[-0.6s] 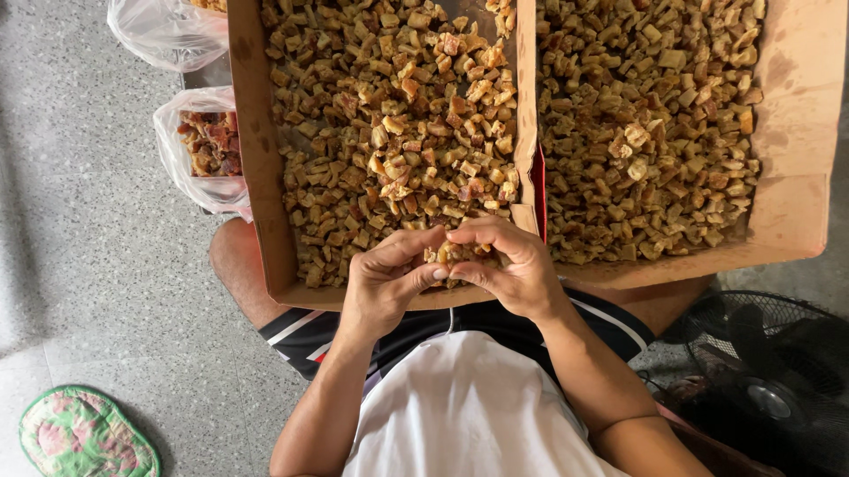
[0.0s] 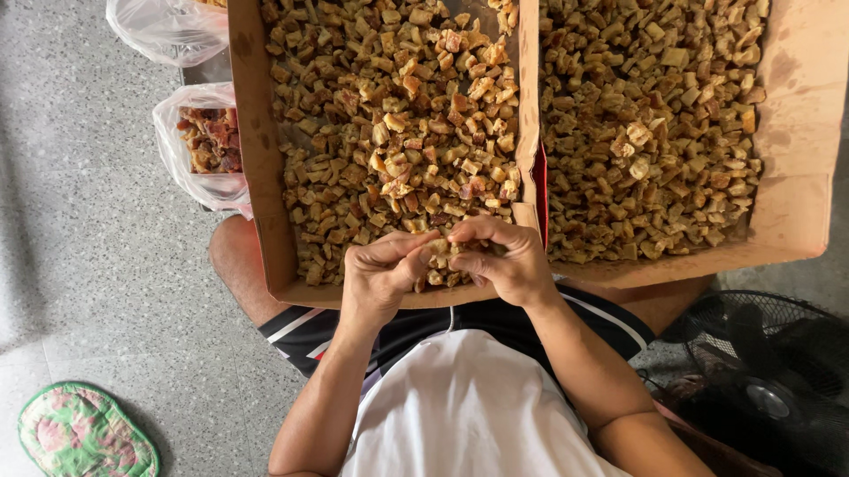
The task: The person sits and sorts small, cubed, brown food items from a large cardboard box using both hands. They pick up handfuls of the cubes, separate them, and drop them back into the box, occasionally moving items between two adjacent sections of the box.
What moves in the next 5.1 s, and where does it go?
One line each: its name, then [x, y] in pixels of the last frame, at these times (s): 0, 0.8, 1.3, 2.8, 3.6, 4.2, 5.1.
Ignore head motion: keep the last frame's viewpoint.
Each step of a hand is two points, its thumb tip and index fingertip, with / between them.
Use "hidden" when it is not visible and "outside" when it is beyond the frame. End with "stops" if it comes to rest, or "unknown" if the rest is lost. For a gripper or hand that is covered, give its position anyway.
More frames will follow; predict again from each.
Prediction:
clump of brown food cubes: [443, 248] [463, 244] [465, 243] [461, 249] [460, 249] [500, 240] hidden
left hand: [430, 252]/[434, 235] [451, 261]/[443, 242] [449, 254]/[447, 243] [449, 266]/[451, 251] [449, 266]/[448, 247] [486, 273]/[492, 252] [422, 226]/[368, 172]
right hand: [459, 261]/[454, 240] [498, 216]/[476, 223] [493, 230]/[465, 224] [480, 251]/[469, 232] [480, 252]/[468, 230] [512, 204]/[495, 205] [426, 208]/[471, 159]

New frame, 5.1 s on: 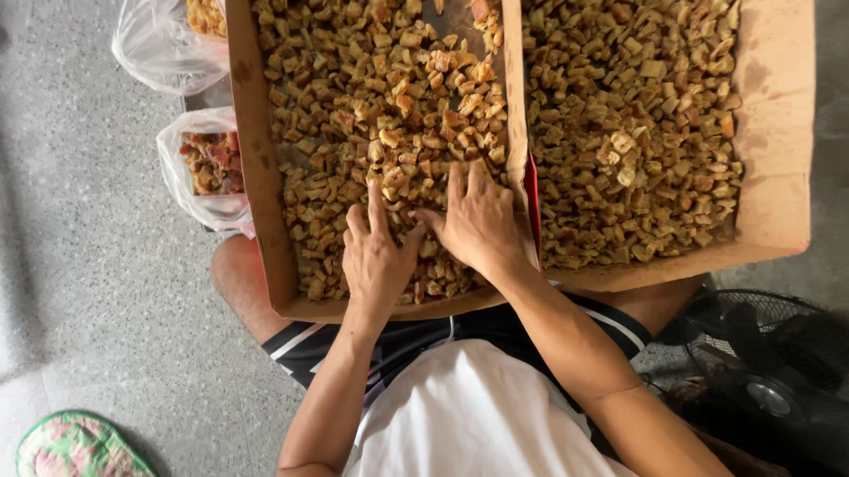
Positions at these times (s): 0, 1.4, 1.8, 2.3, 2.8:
handful of brown food cubes: hidden [457, 216] [464, 223] [469, 224] [453, 235]
left hand: [421, 229]/[367, 180] [381, 219]/[412, 200] [371, 223]/[397, 198] [383, 221]/[403, 214] [439, 239]/[442, 245]
right hand: [424, 213]/[463, 165] [494, 189]/[450, 179] [492, 192]/[445, 190] [486, 197]/[452, 195] [460, 235]/[444, 221]

